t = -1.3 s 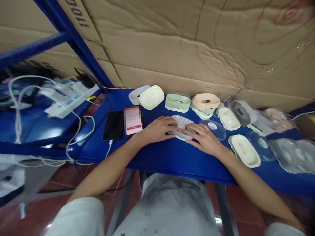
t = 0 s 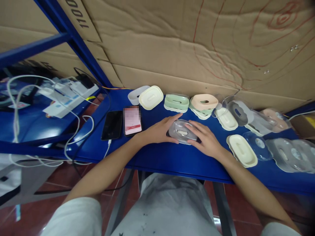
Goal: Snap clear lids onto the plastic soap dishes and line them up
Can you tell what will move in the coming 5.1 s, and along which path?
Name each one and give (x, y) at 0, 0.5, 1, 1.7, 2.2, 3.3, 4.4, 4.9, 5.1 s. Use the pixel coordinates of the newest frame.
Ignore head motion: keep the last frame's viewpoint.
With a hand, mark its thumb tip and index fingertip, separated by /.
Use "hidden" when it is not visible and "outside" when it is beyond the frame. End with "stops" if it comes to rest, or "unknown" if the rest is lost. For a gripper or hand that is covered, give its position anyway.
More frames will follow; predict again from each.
grey soap dish: (183, 132) (181, 135) (270, 145) (264, 146) (260, 149) stops
clear lid with sticker: (183, 130) (181, 133) (271, 143) (264, 144) (261, 147) stops
cream soap dish base: (242, 151) (242, 151) (242, 151) (242, 151) (206, 148) (182, 135) stops
pink slotted soap dish tray: (204, 102) (204, 102) (204, 102) (204, 102) (204, 102) (183, 127) stops
clear lid with sticker: (222, 112) (222, 112) (222, 112) (222, 112) (222, 112) (222, 112) (222, 109) (201, 116) (189, 122)
left hand: (179, 145)/(182, 114) (177, 148)/(184, 117) (178, 140)/(184, 121) (177, 139)/(182, 131) (176, 137)/(182, 129) (174, 139)/(183, 121) (173, 135)/(179, 125) (176, 137)/(181, 112) (175, 136)/(180, 114)
right hand: (188, 141)/(184, 125) (182, 146)/(178, 129) (260, 148)/(275, 135) (253, 147)/(270, 138) (206, 157)/(205, 146) (182, 137)/(178, 130) (218, 119)/(216, 118) (222, 112)/(215, 108) (204, 119)/(200, 112)

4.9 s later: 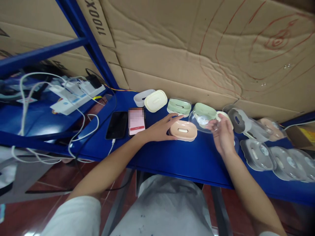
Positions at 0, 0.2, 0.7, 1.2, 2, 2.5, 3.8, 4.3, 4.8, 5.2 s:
clear lid with sticker: (234, 144) (234, 144) (234, 144) (234, 144) (234, 144) (210, 142) (173, 123) (166, 118) stops
pink slotted soap dish tray: (183, 130) (183, 130) (182, 130) (181, 128) (182, 128) (186, 133) (233, 143) stops
clear lid with sticker: (203, 121) (191, 126) (184, 127) (182, 126) (183, 126) (186, 130) (234, 142) stops
green slotted soap dish tray: (205, 111) (205, 111) (205, 111) (205, 111) (205, 111) (205, 111) (205, 111) (203, 113) (195, 119) (194, 120)
cream soap dish base: (203, 121) (203, 121) (203, 121) (203, 121) (203, 121) (203, 121) (200, 120) (194, 128) (187, 136) (187, 137)
left hand: (178, 140)/(184, 116) (177, 139)/(183, 118) (178, 139)/(182, 119) (174, 136)/(179, 120) (175, 135)/(180, 120) (179, 141)/(181, 123) (168, 127)/(168, 123) (176, 137)/(186, 133) (178, 141)/(177, 140) (177, 141)/(177, 139)
right hand: (223, 118)/(216, 114) (205, 124)/(201, 117) (193, 135)/(186, 127) (189, 138)/(181, 128) (187, 141)/(184, 126) (209, 154)/(213, 140) (197, 127)/(197, 122) (203, 123)/(204, 116) (194, 128)/(191, 125) (194, 129)/(192, 125)

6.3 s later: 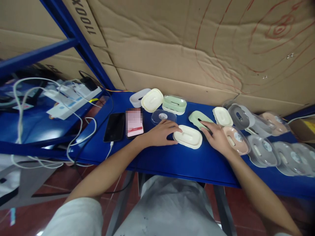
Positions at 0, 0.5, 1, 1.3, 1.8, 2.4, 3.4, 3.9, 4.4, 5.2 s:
clear lid with sticker: (164, 118) (164, 118) (164, 118) (164, 118) (164, 118) (164, 118) (164, 118) (164, 118) (164, 118) (186, 133)
green slotted soap dish tray: (200, 120) (202, 121) (203, 123) (203, 123) (203, 123) (203, 123) (191, 126) (188, 131) (188, 133) (186, 135)
cream soap dish base: (188, 137) (188, 137) (189, 135) (188, 136) (188, 136) (187, 135) (185, 136) (187, 139) (187, 141) (186, 143)
left hand: (177, 142)/(182, 133) (178, 143)/(180, 137) (177, 135)/(183, 130) (171, 132)/(182, 127) (172, 139)/(184, 131) (173, 137)/(184, 130) (177, 139)/(184, 127) (178, 137)/(180, 134) (180, 141)/(180, 139) (183, 141)/(187, 130)
right hand: (202, 128)/(200, 122) (203, 131)/(200, 123) (171, 148)/(166, 137) (175, 145)/(170, 139) (174, 147)/(169, 147) (177, 146)/(173, 145) (193, 132)/(187, 127) (193, 143)/(188, 135) (196, 147)/(190, 139) (193, 146)/(195, 129)

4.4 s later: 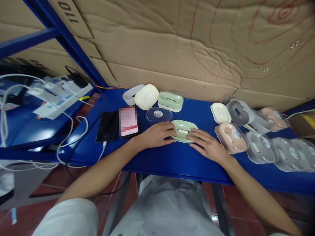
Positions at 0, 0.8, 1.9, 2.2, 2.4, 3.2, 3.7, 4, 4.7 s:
clear lid with sticker: (159, 115) (181, 132) (183, 130) (201, 113) (205, 109) stops
green slotted soap dish tray: (184, 131) (181, 134) (183, 132) (200, 114) (204, 110) stops
cream soap dish base: (147, 96) (147, 96) (147, 96) (154, 118) (162, 119) (184, 131) (183, 127) (184, 123) (189, 138)
green slotted soap dish tray: (170, 100) (170, 100) (170, 100) (170, 100) (170, 100) (172, 100) (171, 102) (170, 104) (185, 119)
left hand: (175, 139)/(175, 137) (179, 140)/(183, 128) (174, 139)/(178, 134) (159, 117)/(159, 116) (163, 125)/(164, 124) (162, 111)/(168, 102) (165, 110)/(167, 107) (165, 112)/(165, 109) (179, 131)/(179, 127)
right hand: (193, 145)/(186, 138) (189, 145)/(191, 127) (190, 141)/(189, 131) (200, 121)/(203, 117) (204, 117)/(206, 106) (185, 135)/(180, 131) (185, 137)/(180, 130) (191, 130)/(186, 126) (204, 122)/(199, 117)

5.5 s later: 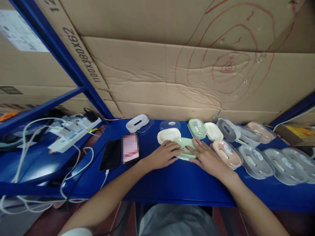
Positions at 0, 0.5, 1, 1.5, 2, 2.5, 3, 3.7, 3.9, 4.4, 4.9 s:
green slotted soap dish tray: (185, 148) (183, 149) (172, 160) (172, 147) (172, 146) (174, 157) (177, 159) stops
cream soap dish base: (169, 136) (169, 136) (169, 137) (167, 131) (167, 131) (167, 131) (167, 131) (167, 131) (167, 131) (167, 131) (171, 129)
clear lid with sticker: (170, 125) (170, 125) (170, 125) (170, 124) (173, 136) (163, 129) (155, 129) (159, 125) (159, 125) (159, 125) (155, 127)
left hand: (178, 159)/(184, 153) (178, 160)/(182, 157) (162, 136)/(164, 129) (164, 132)/(163, 126) (169, 142)/(168, 137) (155, 128)/(155, 129) (146, 125)/(146, 124) (159, 137)/(162, 132) (156, 133)/(159, 129) (158, 136)/(159, 136) (154, 124)/(153, 125)
right hand: (192, 159)/(186, 147) (193, 160)/(183, 149) (180, 173)/(172, 159) (180, 156)/(176, 143) (185, 149)/(185, 135) (179, 162)/(178, 160) (180, 162)/(181, 162) (179, 162)/(179, 163) (181, 157)/(180, 159) (187, 148)/(180, 145) (174, 135)/(172, 133)

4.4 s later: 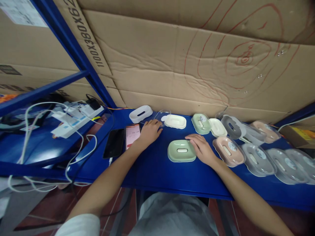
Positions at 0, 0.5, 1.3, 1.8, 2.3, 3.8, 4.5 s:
green slotted soap dish tray: (182, 151) (182, 151) (182, 151) (182, 151) (182, 151) (182, 149) (184, 130)
cream soap dish base: (175, 121) (177, 122) (180, 130) (180, 130) (180, 130) (180, 130) (169, 142)
clear lid with sticker: (163, 117) (159, 119) (162, 120) (188, 145) (182, 149) (183, 147) (185, 128)
left hand: (161, 129)/(163, 128) (158, 116)/(157, 117) (159, 120)/(157, 112) (177, 141)/(182, 135) (172, 163)/(184, 139) (178, 159)/(185, 138) (161, 150)/(162, 149)
right hand: (192, 142)/(184, 138) (178, 129)/(175, 126) (191, 134)/(185, 126) (192, 154)/(187, 136) (187, 162)/(184, 139) (187, 159)/(184, 140) (186, 138)/(189, 125)

